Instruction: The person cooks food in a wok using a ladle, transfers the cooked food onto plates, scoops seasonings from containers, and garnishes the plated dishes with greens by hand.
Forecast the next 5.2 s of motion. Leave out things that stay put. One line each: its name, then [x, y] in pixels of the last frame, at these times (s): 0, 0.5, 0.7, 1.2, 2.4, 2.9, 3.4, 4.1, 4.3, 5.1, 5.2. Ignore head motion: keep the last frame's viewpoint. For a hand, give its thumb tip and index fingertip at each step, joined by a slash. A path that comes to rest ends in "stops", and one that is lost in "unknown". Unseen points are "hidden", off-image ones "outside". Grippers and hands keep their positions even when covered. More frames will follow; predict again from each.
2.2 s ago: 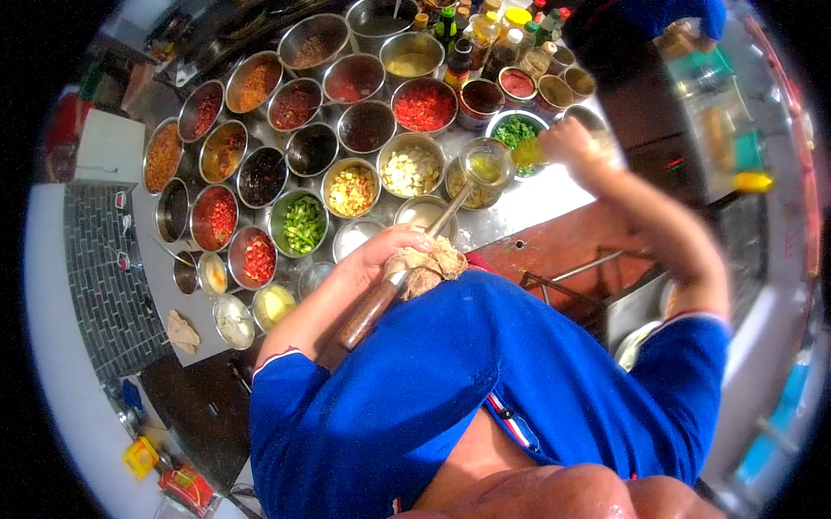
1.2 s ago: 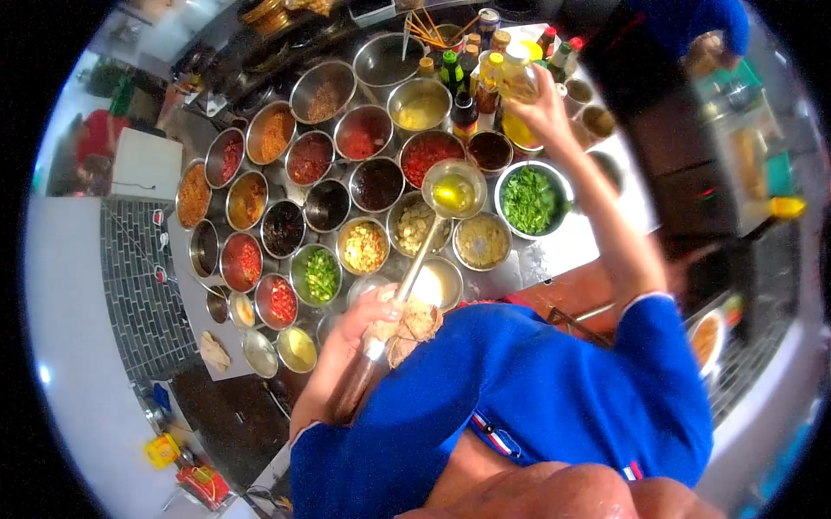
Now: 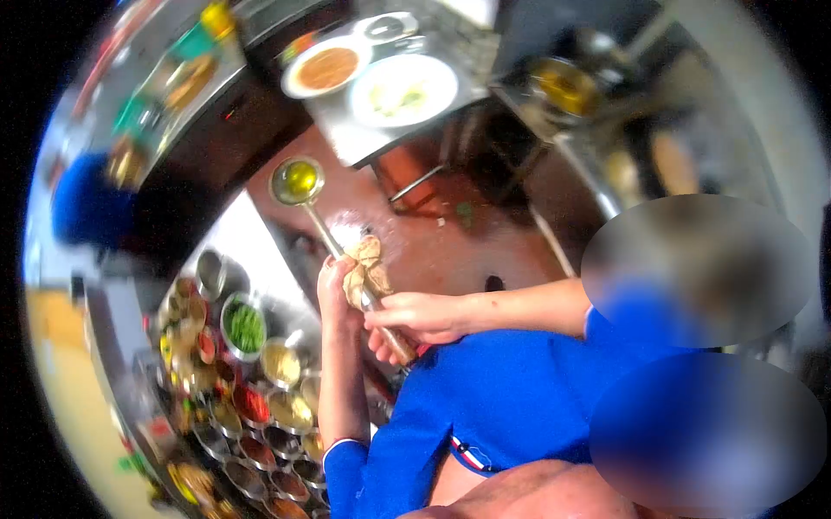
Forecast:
long-handled steel ladle: [338, 253] [658, 179] [694, 198] [700, 201] hidden [674, 211] [687, 207] [740, 232] [722, 207] [701, 193] [671, 186]
crumpled beige cloth: [367, 270] [580, 222] [601, 223] [634, 186] [524, 174] [639, 175] [640, 180] [641, 177] [637, 180] [613, 234] [596, 244]
black wok: [673, 162] [673, 162] [673, 162] [673, 162] [673, 162] [673, 162] [666, 156] [666, 157] [663, 158] [631, 176] [614, 177]
left hand: [350, 260]/[357, 246] [580, 205]/[587, 204] [602, 207]/[608, 210] [631, 175]/[635, 177] [512, 166]/[518, 161] [636, 163]/[642, 163] [645, 170]/[643, 172] [648, 170]/[646, 170] [643, 176]/[644, 177] [617, 227]/[616, 221] [600, 239]/[600, 231]
right hand: [368, 318]/[370, 332] [665, 244]/[657, 236] [690, 243]/[685, 239] [685, 248]/[693, 243] [665, 248]/[668, 236] [654, 241]/[660, 238] [672, 250]/[676, 243] [720, 248]/[723, 248] [714, 234]/[716, 231] [701, 257]/[705, 240] [681, 258]/[682, 237]

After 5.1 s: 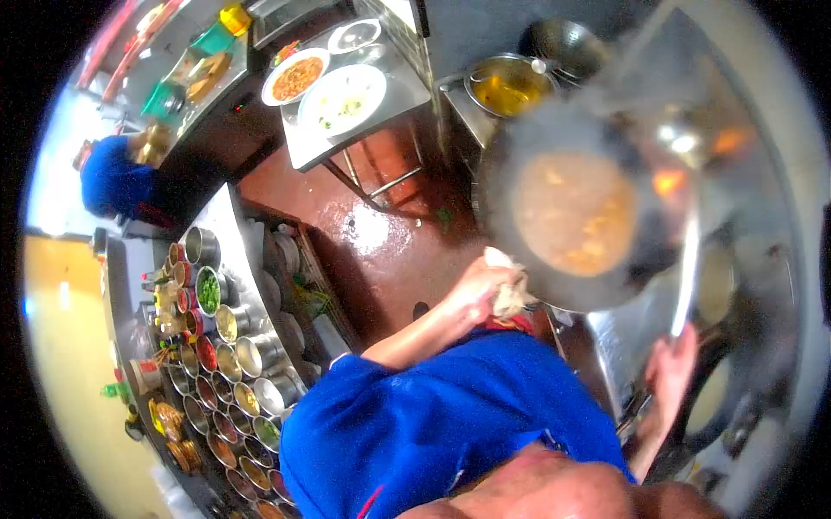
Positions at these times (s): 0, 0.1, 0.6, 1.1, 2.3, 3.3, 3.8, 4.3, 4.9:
long-handled steel ladle: [689, 247] [635, 229] [365, 249] [264, 223] [331, 90] [287, 51] [304, 51] [298, 55] [290, 51]
crumpled beige cloth: [508, 285] [466, 296] [304, 286] [264, 256] [233, 177] [238, 161] [241, 152] [232, 154] [231, 159]
black wok: [569, 208] [511, 218] [235, 234] [192, 197] [183, 126] [204, 98] [221, 85] [218, 84] [214, 87]
left hand: [516, 278]/[519, 269] [472, 291]/[478, 281] [302, 274]/[301, 267] [258, 244]/[259, 236] [228, 172]/[226, 168] [238, 155]/[235, 149] [241, 146]/[238, 141] [232, 148]/[231, 141] [226, 152]/[232, 148]
right hand: [659, 344]/[678, 318] [621, 339]/[637, 308] [397, 311]/[404, 288] [306, 231]/[303, 237] [353, 141]/[355, 117] [302, 59]/[303, 61] [312, 61]/[312, 62] [301, 64]/[301, 66] [301, 68]/[304, 63]

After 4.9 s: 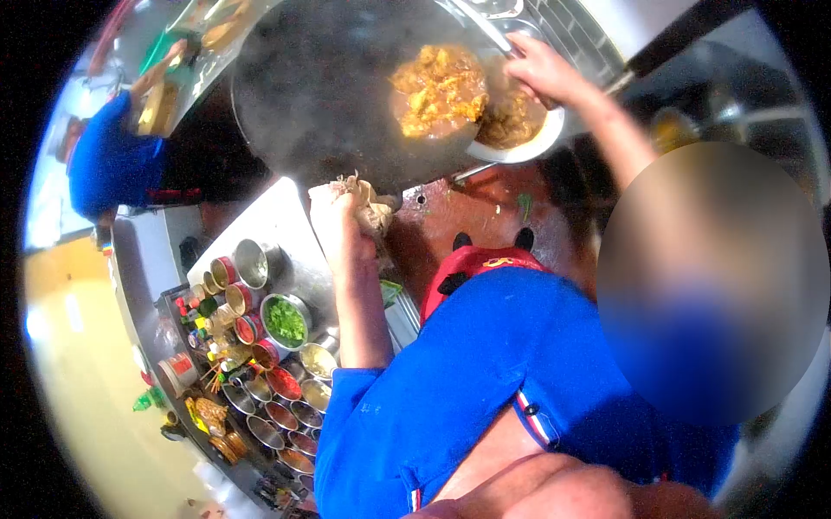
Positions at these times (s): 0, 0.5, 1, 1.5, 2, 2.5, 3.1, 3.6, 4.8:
long-handled steel ladle: [478, 21] [496, 124] [563, 106] [465, 84] [542, 111] [551, 107] [592, 121] [566, 121] [665, 311]
crumpled beige cloth: [361, 205] [362, 217] [361, 215] [358, 226] [367, 214] [371, 211] [364, 214] [338, 247] [544, 338]
black wok: [361, 84] [364, 94] [353, 104] [356, 106] [361, 98] [368, 93] [355, 102] [324, 129] [659, 274]
left hand: [350, 193]/[356, 180] [353, 208]/[350, 195] [342, 204]/[345, 194] [339, 213]/[340, 202] [351, 198]/[352, 188] [356, 194]/[355, 187] [348, 198]/[346, 191] [316, 230]/[313, 226] [551, 333]/[547, 309]
right hand: [507, 69]/[499, 52] [605, 163]/[586, 141] [655, 158]/[646, 137] [564, 135]/[549, 115] [632, 170]/[624, 145] [639, 179]/[634, 153] [673, 196]/[669, 174] [603, 207]/[604, 187] [635, 388]/[648, 375]

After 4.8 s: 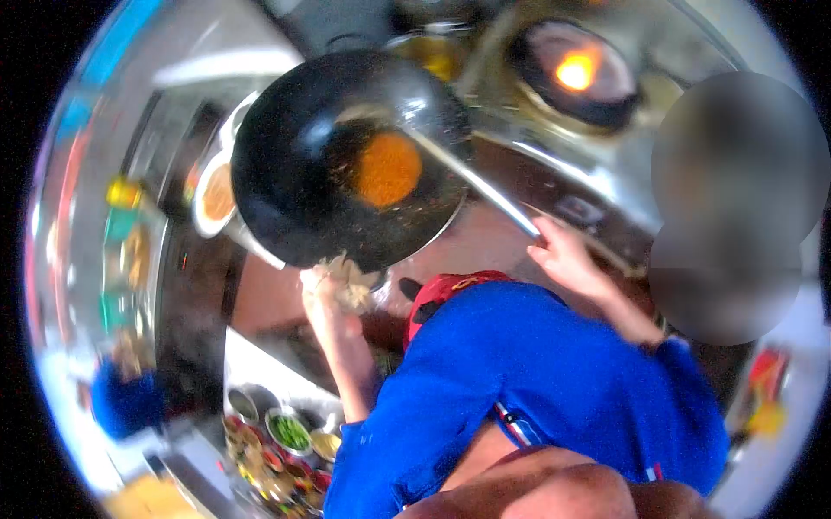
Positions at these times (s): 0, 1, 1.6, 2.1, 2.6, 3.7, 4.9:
long-handled steel ladle: [461, 169] [610, 118] [683, 142] [666, 134] [646, 126] [659, 128] [655, 197]
crumpled beige cloth: [345, 283] [600, 73] [559, 94] [556, 111] [550, 167] [564, 111] [558, 83]
black wok: [351, 161] [622, 94] [571, 73] [569, 77] [582, 75] stops
left hand: [331, 273]/[329, 263] [601, 82]/[603, 71] [568, 85]/[567, 89] [550, 98]/[551, 105] [548, 152]/[546, 152] [547, 89]/[557, 97] [558, 68]/[553, 71]
right hand: [531, 249]/[534, 227] [587, 157]/[595, 157] [683, 148]/[684, 153] [710, 156]/[700, 152] [681, 152]/[674, 146] [676, 172]/[675, 166] [709, 179]/[713, 171]

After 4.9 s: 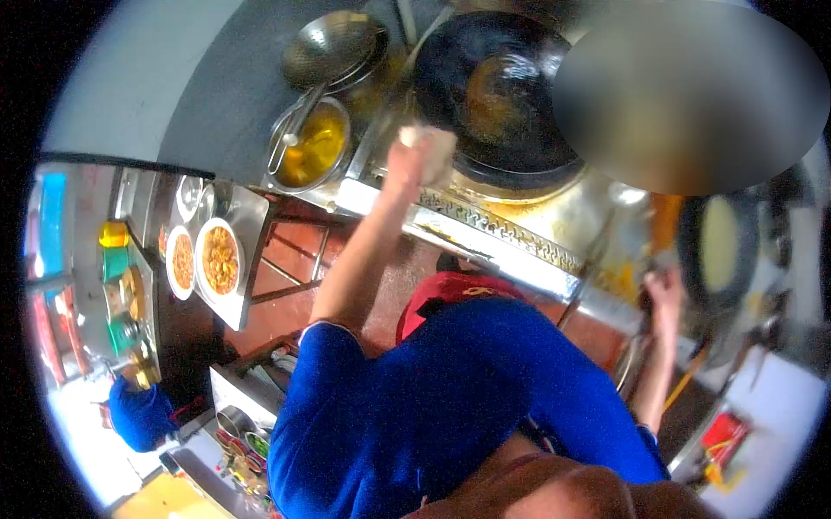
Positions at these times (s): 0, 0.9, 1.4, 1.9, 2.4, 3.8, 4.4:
long-handled steel ladle: [595, 256] [595, 256] [595, 256] [595, 256] [604, 245] [524, 163] [528, 119]
crumpled beige cloth: [431, 153] [343, 250] [368, 245] [465, 166] [474, 166] [511, 228] [451, 159]
black wok: [500, 93] [500, 93] [500, 93] [500, 93] [512, 90] [569, 119] [516, 92]
bamboo wok brush: [663, 231] [565, 117] [556, 87] [636, 215] [638, 254] [638, 254] hidden
left hand: [427, 134]/[429, 133] [315, 236]/[334, 232] [339, 225]/[367, 227] [443, 144]/[469, 145] [480, 161]/[483, 152] [520, 251]/[506, 219] [456, 146]/[458, 143]
right hand: [653, 277]/[669, 256] [592, 145]/[568, 110] [584, 125]/[562, 93] [621, 280]/[646, 249] [574, 297]/[579, 298] [494, 258]/[508, 250] [524, 222]/[533, 212]

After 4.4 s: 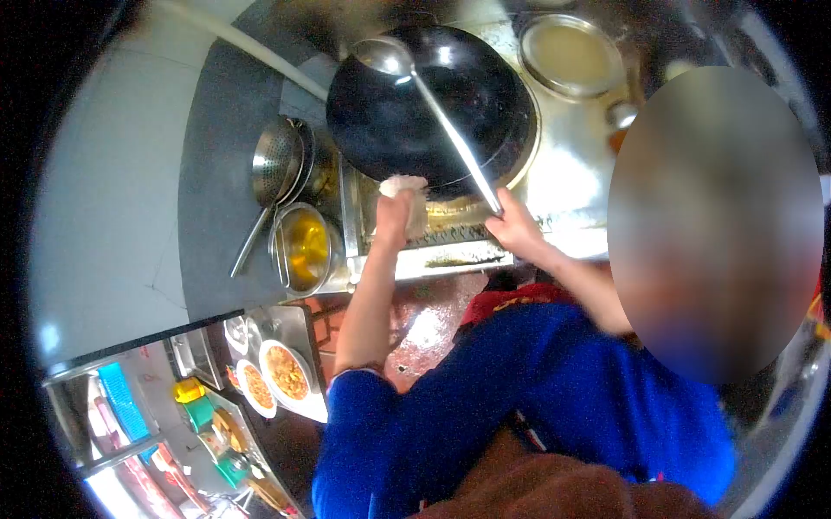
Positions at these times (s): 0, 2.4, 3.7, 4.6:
long-handled steel ladle: [444, 126] [332, 279] hidden hidden
crumpled beige cloth: [406, 201] hidden [547, 423] hidden
left hand: [403, 188]/[405, 183] [427, 407]/[429, 404] [536, 429]/[539, 427] [609, 421]/[615, 408]
right hand: [491, 218]/[495, 204] [323, 334]/[323, 335] [454, 216]/[443, 200] outside

